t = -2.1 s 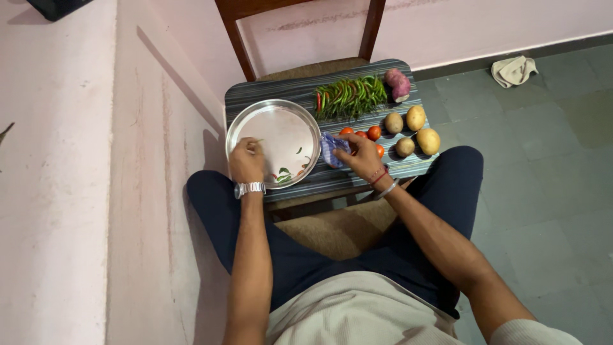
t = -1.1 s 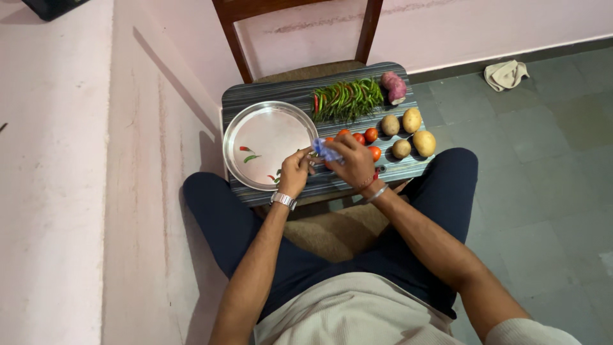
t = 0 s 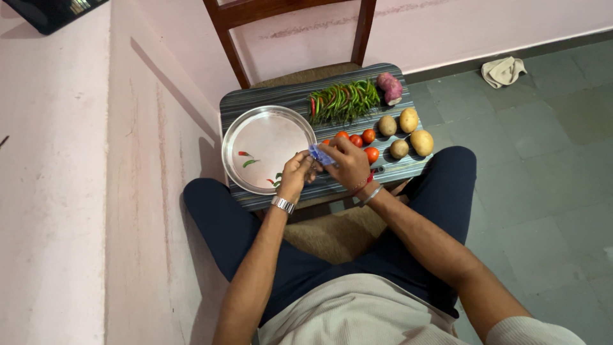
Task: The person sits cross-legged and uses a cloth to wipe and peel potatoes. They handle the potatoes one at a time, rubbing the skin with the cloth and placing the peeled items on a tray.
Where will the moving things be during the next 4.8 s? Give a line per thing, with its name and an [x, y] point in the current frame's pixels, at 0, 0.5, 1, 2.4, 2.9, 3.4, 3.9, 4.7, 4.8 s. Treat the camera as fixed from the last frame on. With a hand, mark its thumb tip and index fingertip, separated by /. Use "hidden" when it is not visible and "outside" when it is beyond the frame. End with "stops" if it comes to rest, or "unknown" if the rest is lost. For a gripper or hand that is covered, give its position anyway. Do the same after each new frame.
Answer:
blue and white checked cloth: [321, 156] [315, 161] [331, 146] [322, 163] [311, 158] [305, 157] [285, 179] [310, 211] [312, 209]
small green chili: hidden hidden [315, 154] hidden [362, 86] [359, 85] hidden hidden hidden
left hand: [310, 157]/[318, 153] [306, 158]/[315, 154] [310, 160]/[314, 151] [316, 158]/[319, 158] [303, 153]/[304, 153] [296, 154]/[298, 153] [280, 178]/[276, 176] [309, 212]/[303, 208] [309, 211]/[304, 207]
right hand: [325, 160]/[319, 144] [319, 164]/[312, 151] [334, 154]/[327, 137] [328, 150]/[330, 144] [361, 87]/[363, 86] [358, 82]/[365, 80] [408, 167]/[411, 163] [404, 192]/[405, 189] [396, 193]/[397, 188]

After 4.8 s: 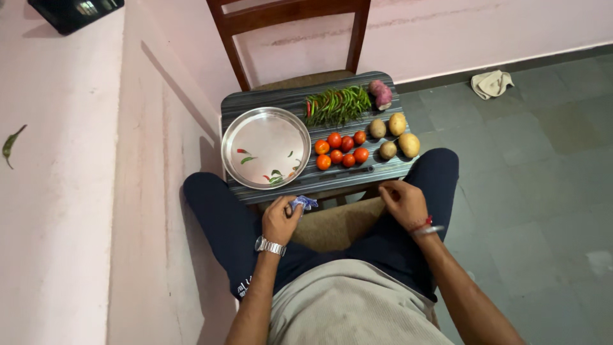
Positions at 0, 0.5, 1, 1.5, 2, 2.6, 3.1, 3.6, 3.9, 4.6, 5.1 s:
blue and white checked cloth: [304, 203] [324, 193] [316, 183] [312, 182] [313, 181] [319, 180] [325, 179] [300, 175] [313, 170] [308, 171] [298, 182]
large yellow potato: [397, 124] [397, 124] [397, 124] [397, 124] [400, 122] [393, 107] [293, 155] [294, 167] [299, 170] [297, 166] [297, 161]
left hand: [301, 205]/[296, 201] [316, 191]/[313, 189] [384, 152]/[385, 135] [393, 144]/[407, 127] [396, 131]/[401, 117] [396, 117]/[384, 97] [276, 147]/[298, 140] [278, 155]/[297, 156] [284, 157]/[302, 157] [285, 153]/[298, 154] [285, 153]/[297, 154]
right hand: [382, 189]/[383, 185] [319, 206]/[318, 180] [320, 196]/[322, 182] [318, 200]/[319, 189] [319, 202]/[321, 189] [316, 192]/[319, 177] [321, 184]/[323, 171] [297, 180]/[294, 162] [307, 172]/[307, 155] [304, 174]/[303, 157] [298, 186]/[297, 171]

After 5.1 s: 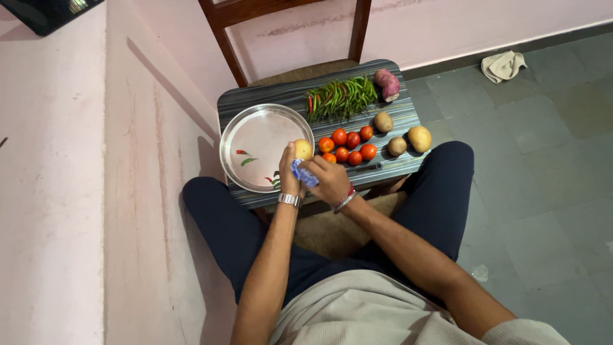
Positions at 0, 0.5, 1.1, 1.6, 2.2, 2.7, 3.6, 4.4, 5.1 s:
blue and white checked cloth: [304, 173] [327, 150] [314, 164] [306, 170] [322, 154] [303, 176] [302, 175] [304, 173] [315, 157]
large yellow potato: [302, 151] [312, 159] [305, 164] [296, 151] [312, 166] [293, 155] [292, 156] [296, 155] [307, 163]
left hand: [288, 144]/[300, 144] [305, 148]/[311, 145] [297, 148]/[308, 148] [285, 147]/[305, 150] [302, 150]/[314, 151] [277, 147]/[292, 151] [277, 149]/[296, 149] [281, 146]/[302, 149] [295, 148]/[306, 148]
right hand: [304, 177]/[302, 163] [324, 154]/[323, 138] [316, 165]/[308, 150] [309, 176]/[301, 159] [323, 158]/[318, 142] [304, 180]/[296, 166] [305, 179]/[296, 165] [305, 178]/[297, 162] [319, 163]/[311, 145]

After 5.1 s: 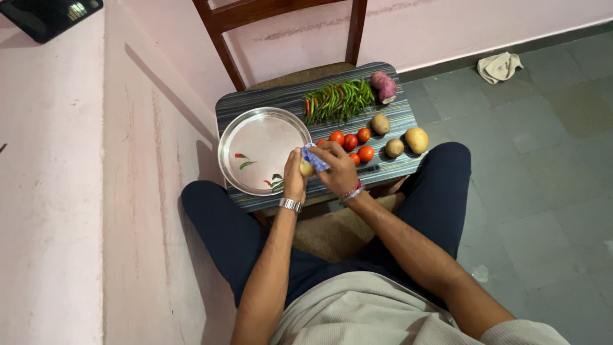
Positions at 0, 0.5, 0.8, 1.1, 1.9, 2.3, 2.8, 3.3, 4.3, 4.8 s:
blue and white checked cloth: [314, 159] [304, 173] [318, 156] [303, 173] [309, 167] [306, 174] [308, 167] [308, 169] [322, 157] [324, 157]
large yellow potato: [306, 165] [296, 157] [307, 162] [294, 158] [299, 158] [301, 157] [299, 161] [297, 159] [304, 161] [304, 161]
left hand: [295, 150]/[305, 150] [280, 149]/[305, 151] [293, 150]/[307, 149] [273, 150]/[292, 152] [288, 148]/[301, 153] [289, 146]/[304, 158] [286, 150]/[302, 153] [281, 151]/[305, 149] [311, 156]/[302, 137] [314, 165]/[308, 144]
right hand: [318, 164]/[310, 147] [306, 175]/[298, 161] [318, 160]/[313, 143] [306, 178]/[297, 163] [310, 173]/[304, 156] [304, 178]/[300, 161] [310, 173]/[304, 155] [309, 172]/[303, 156] [321, 161]/[317, 145] [321, 162]/[319, 144]

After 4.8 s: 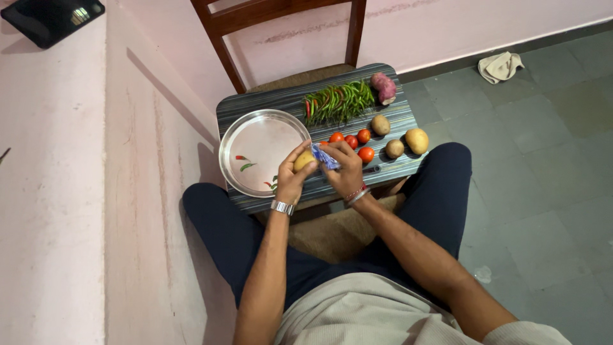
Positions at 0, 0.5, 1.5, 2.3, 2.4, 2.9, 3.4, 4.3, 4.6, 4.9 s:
blue and white checked cloth: [325, 157] [314, 169] [315, 170] [312, 173] [315, 170] [308, 178] [313, 168] [299, 190] [301, 185] [314, 167]
large yellow potato: [305, 161] [304, 159] [299, 172] [301, 161] [302, 163] [298, 164] [302, 170] [291, 168] [294, 167] [303, 175]
left hand: [315, 165]/[309, 144] [294, 151]/[304, 149] [292, 155]/[299, 154] [290, 153]/[302, 150] [292, 152]/[302, 148] [289, 153]/[295, 155] [295, 154]/[294, 151] [283, 154]/[289, 157] [286, 154]/[290, 157] [295, 153]/[302, 159]
right hand: [322, 162]/[319, 144] [313, 173]/[311, 156] [312, 174]/[310, 158] [307, 176]/[306, 161] [311, 173]/[310, 157] [306, 181]/[303, 166] [312, 173]/[309, 156] [298, 193]/[293, 178] [301, 187]/[295, 173] [313, 171]/[307, 156]

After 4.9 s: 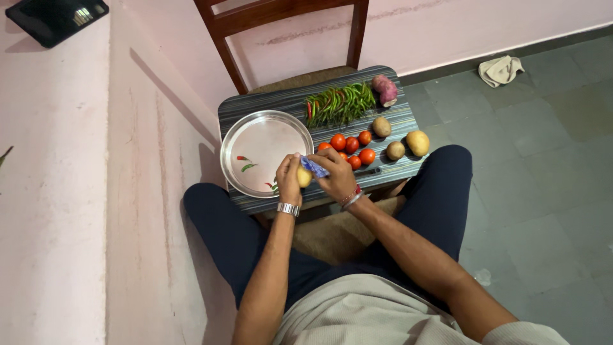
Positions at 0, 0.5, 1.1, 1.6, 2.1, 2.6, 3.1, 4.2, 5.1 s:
blue and white checked cloth: [314, 168] [300, 187] [312, 168] [304, 180] [305, 179] [313, 165] [305, 178] [328, 173] [405, 116]
large yellow potato: [304, 175] [290, 167] [299, 171] [294, 165] [295, 165] [304, 174] [300, 163] [312, 165] [398, 114]
left hand: [296, 153]/[302, 160] [279, 154]/[287, 156] [289, 155]/[296, 144] [286, 155]/[291, 145] [283, 157]/[294, 148] [295, 156]/[301, 147] [291, 155]/[296, 151] [295, 158]/[313, 145] [297, 152]/[295, 135]
right hand: [314, 171]/[308, 157] [301, 189]/[294, 176] [313, 172]/[307, 156] [305, 181]/[298, 167] [306, 183]/[297, 169] [315, 169]/[308, 155] [306, 180]/[299, 166] [313, 169]/[318, 171] [394, 121]/[412, 115]

